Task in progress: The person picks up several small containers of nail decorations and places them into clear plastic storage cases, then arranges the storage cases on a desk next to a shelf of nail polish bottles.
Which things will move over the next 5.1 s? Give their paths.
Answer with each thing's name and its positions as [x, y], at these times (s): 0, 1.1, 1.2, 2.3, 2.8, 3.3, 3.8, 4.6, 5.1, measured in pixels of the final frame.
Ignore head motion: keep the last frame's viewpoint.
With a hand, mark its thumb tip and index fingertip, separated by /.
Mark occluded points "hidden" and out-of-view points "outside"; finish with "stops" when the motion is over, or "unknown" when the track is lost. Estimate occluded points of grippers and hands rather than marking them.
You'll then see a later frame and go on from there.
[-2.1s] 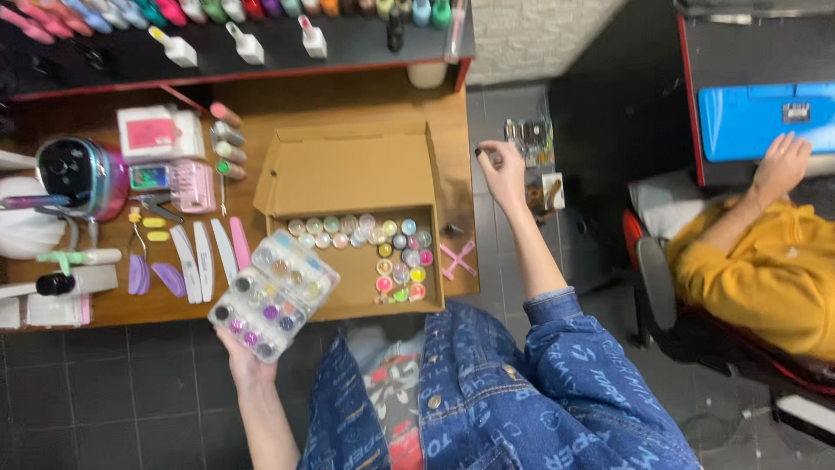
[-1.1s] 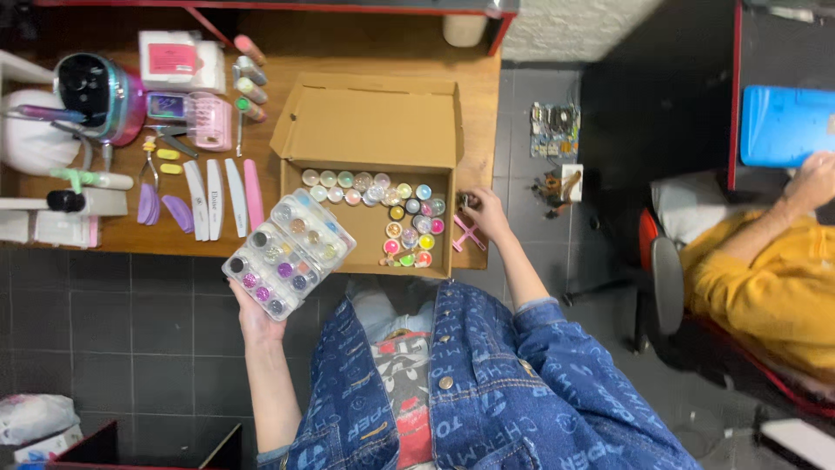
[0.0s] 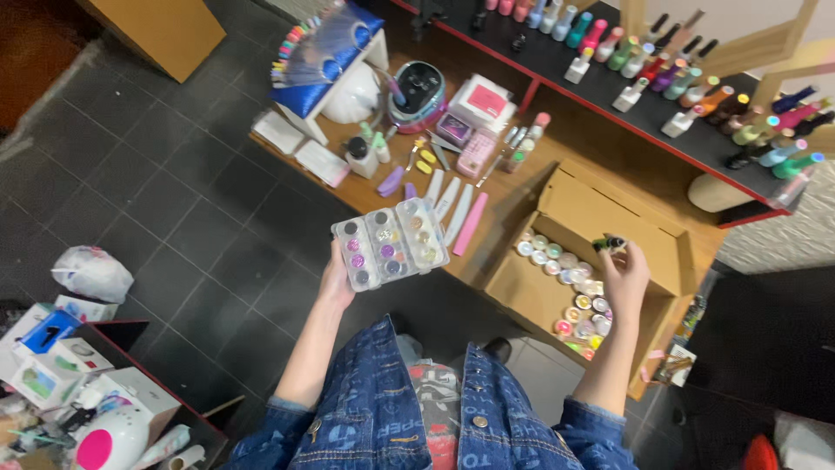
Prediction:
small green and black nail tool: [608, 244] [458, 29] [456, 16] outside stops
pink cross-shaped nail pinching tool: [650, 363] [650, 363] [650, 363] [650, 363] [650, 363] [650, 363] [650, 363] [635, 355] [628, 353]
large clear compartment case: [390, 244] [321, 163] [315, 146] [312, 123] [321, 167] [371, 225] [437, 244] [520, 255] [526, 260]
narrow clear case of magenta and black glitter jars: [356, 253] [286, 175] [281, 155] [279, 131] [284, 175] [334, 225] [399, 238] [486, 255] [493, 261]
narrow clear case of purple and silver glitter jars: [388, 243] [316, 161] [310, 143] [309, 122] [317, 167] [366, 223] [429, 239] [511, 252] [517, 259]
narrow clear case of gold glitter jars: [421, 234] [353, 152] [347, 134] [344, 113] [355, 158] [404, 226] [467, 247] [543, 255] [549, 261]
small jar of dark glitter: [381, 218] [308, 136] [303, 119] [301, 99] [311, 141] [367, 197] [436, 215] [515, 226] [521, 232]
left hand: [336, 235]/[356, 235] [261, 153]/[285, 165] [258, 133]/[281, 150] [255, 105]/[275, 125] [263, 149]/[288, 161] [337, 195]/[355, 208] [402, 212]/[421, 218] [493, 225]/[504, 225] [498, 234]/[507, 232]
right hand: [600, 250]/[613, 236] [454, 36]/[457, 24] [455, 26]/[456, 10] [457, 15]/outside [464, 122]/[464, 112] [519, 255]/[523, 245] [637, 364]/[645, 356] [639, 358]/[660, 360] [640, 349]/[652, 354]

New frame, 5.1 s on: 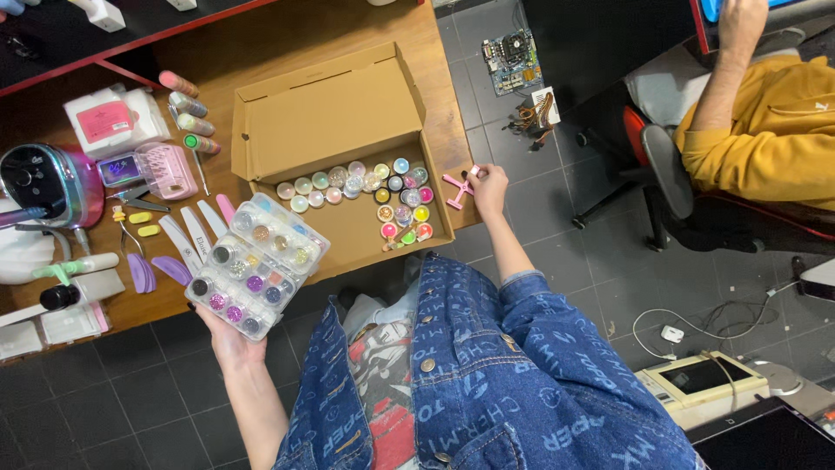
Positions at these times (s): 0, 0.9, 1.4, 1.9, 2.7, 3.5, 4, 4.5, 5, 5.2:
pink cross-shaped nail pinching tool: [461, 188] [442, 145] [250, 208] [78, 200] outside outside outside outside stops
large clear compartment case: [257, 266] [228, 310] [131, 374] [56, 395] outside outside outside outside [6, 378] [52, 376]
narrow clear case of magenta and black glitter jars: [224, 307] [203, 353] [111, 418] [35, 434] outside outside outside outside outside [24, 421]
narrow clear case of purple and silver glitter jars: [247, 275] [218, 318] [126, 378] [50, 396] outside outside outside outside [1, 385] [47, 383]
narrow clear case of gold glitter jars: [279, 240] [245, 279] [147, 336] [72, 357] outside outside outside outside [26, 342] [78, 342]
small jar of dark glitter: [221, 255] [189, 305] [91, 369] [11, 388] outside outside outside outside outside [12, 369]
left hand: [186, 296]/[215, 264] [162, 356]/[192, 327] [59, 436]/[99, 397] outside/[29, 415] outside outside outside outside outside outside/[23, 394]
right hand: [466, 175]/[477, 168] [452, 117]/[455, 116] [220, 187]/[237, 181] [26, 190]/[25, 181] outside outside outside outside [90, 172]/[76, 164] [183, 205]/[174, 198]

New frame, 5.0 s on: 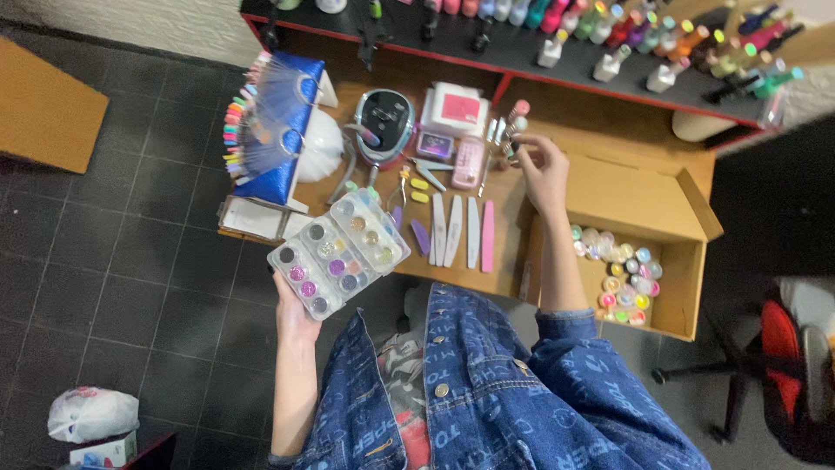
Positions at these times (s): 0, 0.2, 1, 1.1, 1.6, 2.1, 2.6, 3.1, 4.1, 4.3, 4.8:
open cardboard box of small jars: [624, 245] [624, 245] [624, 245] [624, 245] [624, 245] [613, 244] [643, 261] [657, 275] [657, 264] [658, 264] [664, 267]
large clear compartment case: [338, 253] [364, 271] [448, 290] [457, 287] [508, 281] [526, 269] [530, 253] [550, 249] [587, 259] [584, 258] [581, 269]
narrow clear case of magenta and black glitter jars: [301, 281] [326, 295] [410, 301] [421, 300] [477, 297] [496, 286] [497, 263] [516, 251] [554, 258] [550, 256] [548, 263]
narrow clear case of purple and silver glitter jars: [331, 257] [357, 275] [441, 290] [450, 286] [502, 281] [520, 271] [524, 252] [544, 248] [582, 258] [581, 256] [580, 269]
narrow clear case of gold glitter jars: [369, 235] [397, 256] [479, 281] [488, 278] [536, 270] [553, 259] [558, 248] [580, 247] [617, 262] [615, 263] [615, 278]
small jar of dark glitter: [316, 232] [345, 249] [438, 263] [447, 260] [496, 256] [514, 245] [521, 226] [547, 221] [587, 232] [585, 232] [587, 244]
left hand: [274, 262]/[295, 255] [303, 279]/[323, 272] [399, 283]/[416, 280] [413, 280]/[428, 277] [468, 280]/[473, 276] [489, 268]/[490, 263] [493, 243]/[494, 242] [515, 226]/[519, 230] [556, 230]/[559, 235] [551, 232]/[551, 237] [548, 238]/[550, 239]
right hand: [519, 147]/[516, 138] [544, 202]/[543, 194] [667, 302]/[671, 289] [680, 297]/[688, 284] [684, 256]/[700, 227] [692, 261]/[690, 230] [717, 311]/[728, 281] [704, 350]/[732, 333] [699, 348]/[733, 346] [708, 352]/[728, 350] [646, 301]/[642, 283]

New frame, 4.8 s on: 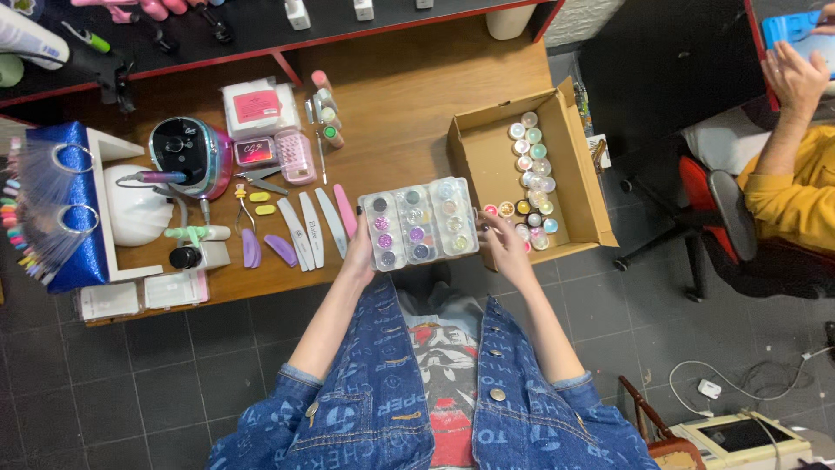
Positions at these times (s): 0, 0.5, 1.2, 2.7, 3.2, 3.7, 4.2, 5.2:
large clear compartment case: [417, 223] [400, 233] [407, 213] [409, 191] [409, 189] [399, 173] stops
narrow clear case of magenta and black glitter jars: [382, 231] [368, 241] [380, 220] [383, 194] [382, 193] [371, 175] [369, 173] [373, 188]
narrow clear case of purple and silver glitter jars: [416, 225] [400, 234] [407, 215] [408, 190] [407, 189] [396, 172] stops
narrow clear case of gold glitter jars: [453, 219] [432, 227] [436, 208] [434, 185] [435, 183] [423, 167] stops
small jar of dark glitter: [412, 197] [397, 210] [403, 193] [403, 171] [404, 169] [393, 153] stops
left hand: [364, 209]/[381, 206] [346, 220]/[356, 218] [358, 203]/[362, 205] [370, 179]/[364, 183] [366, 181]/[361, 180] [361, 168]/[359, 166] [386, 204]/[354, 168] [382, 220]/[365, 157]
right hand: [487, 230]/[480, 212] [454, 234]/[446, 217] [450, 196]/[445, 193] [443, 186]/[451, 178] [442, 187]/[455, 177] [433, 175]/[441, 160] [425, 203]/[428, 183] [442, 213]/[446, 193]

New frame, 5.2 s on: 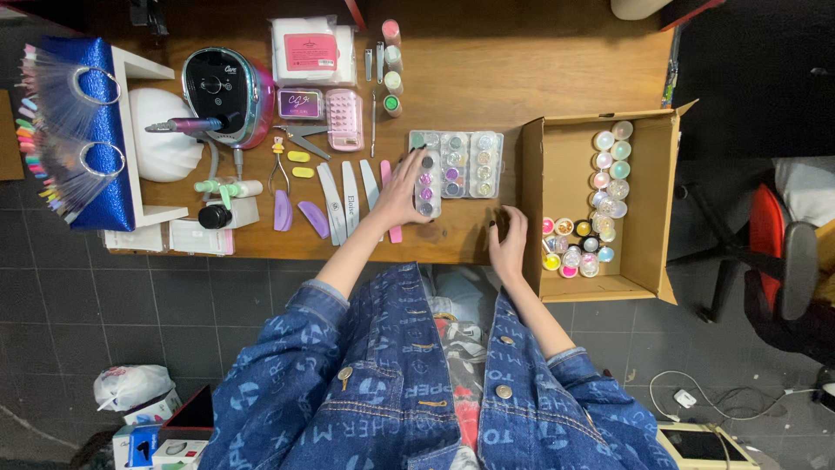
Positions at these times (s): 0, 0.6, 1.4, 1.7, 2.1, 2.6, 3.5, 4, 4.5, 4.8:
narrow clear case of magenta and black glitter jars: [427, 185] [425, 231] stops
narrow clear case of purple and silver glitter jars: [454, 164] [454, 164] [453, 164] [453, 165] [454, 171] [452, 180] [458, 232] [455, 226] stops
small jar of dark glitter: [454, 144] [454, 144] [455, 142] [456, 142] [454, 149] [450, 158] [457, 211] stops
left hand: [430, 223]/[426, 150] [426, 265]/[427, 203] stops
right hand: [495, 226]/[506, 206] [465, 202]/[461, 207] [461, 190]/[453, 197] [458, 193]/[454, 197] [461, 201]/[458, 202] [461, 206]/[457, 205] [466, 255]/[463, 252] stops

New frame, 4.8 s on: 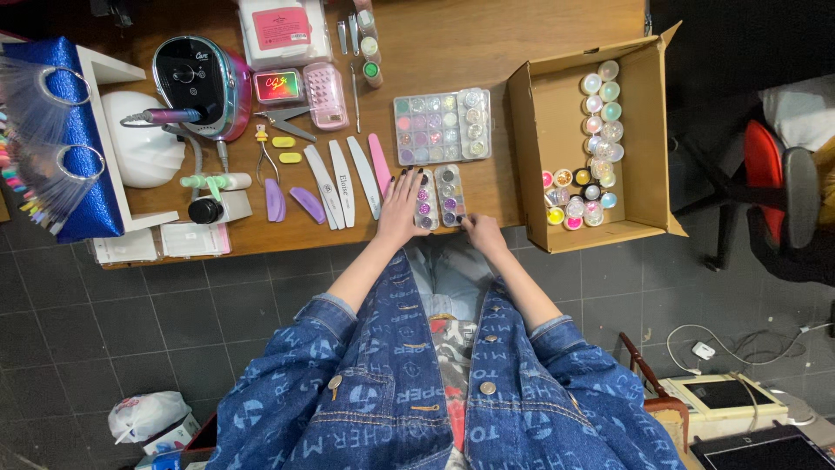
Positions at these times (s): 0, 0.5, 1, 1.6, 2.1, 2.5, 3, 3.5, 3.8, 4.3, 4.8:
narrow clear case of gold glitter jars: [475, 124] [475, 124] [473, 124] [478, 136] [483, 189] stops
small jar of dark glitter: [447, 176] [448, 174] [448, 174] [448, 174] [448, 174] [452, 171] [458, 163] [461, 191] [465, 197] [460, 197] [451, 197]
left hand: [427, 235]/[421, 172] [428, 235]/[421, 172] [426, 236]/[411, 177] [412, 217]/[415, 197] [438, 184]/[449, 166] [450, 176]/[458, 172] [454, 171]/[463, 155] [457, 187]/[472, 182] [460, 191]/[473, 195] [456, 193]/[469, 186] [453, 199]/[463, 188]
right hand: [461, 220]/[465, 226] [482, 195]/[480, 203] [458, 156]/[489, 132] [474, 163]/[493, 143] [478, 215]/[499, 196] [483, 219]/[503, 202] [483, 219]/[506, 196] [488, 202]/[493, 180] [465, 207]/[470, 181] [459, 207]/[465, 183] [449, 209]/[455, 184]

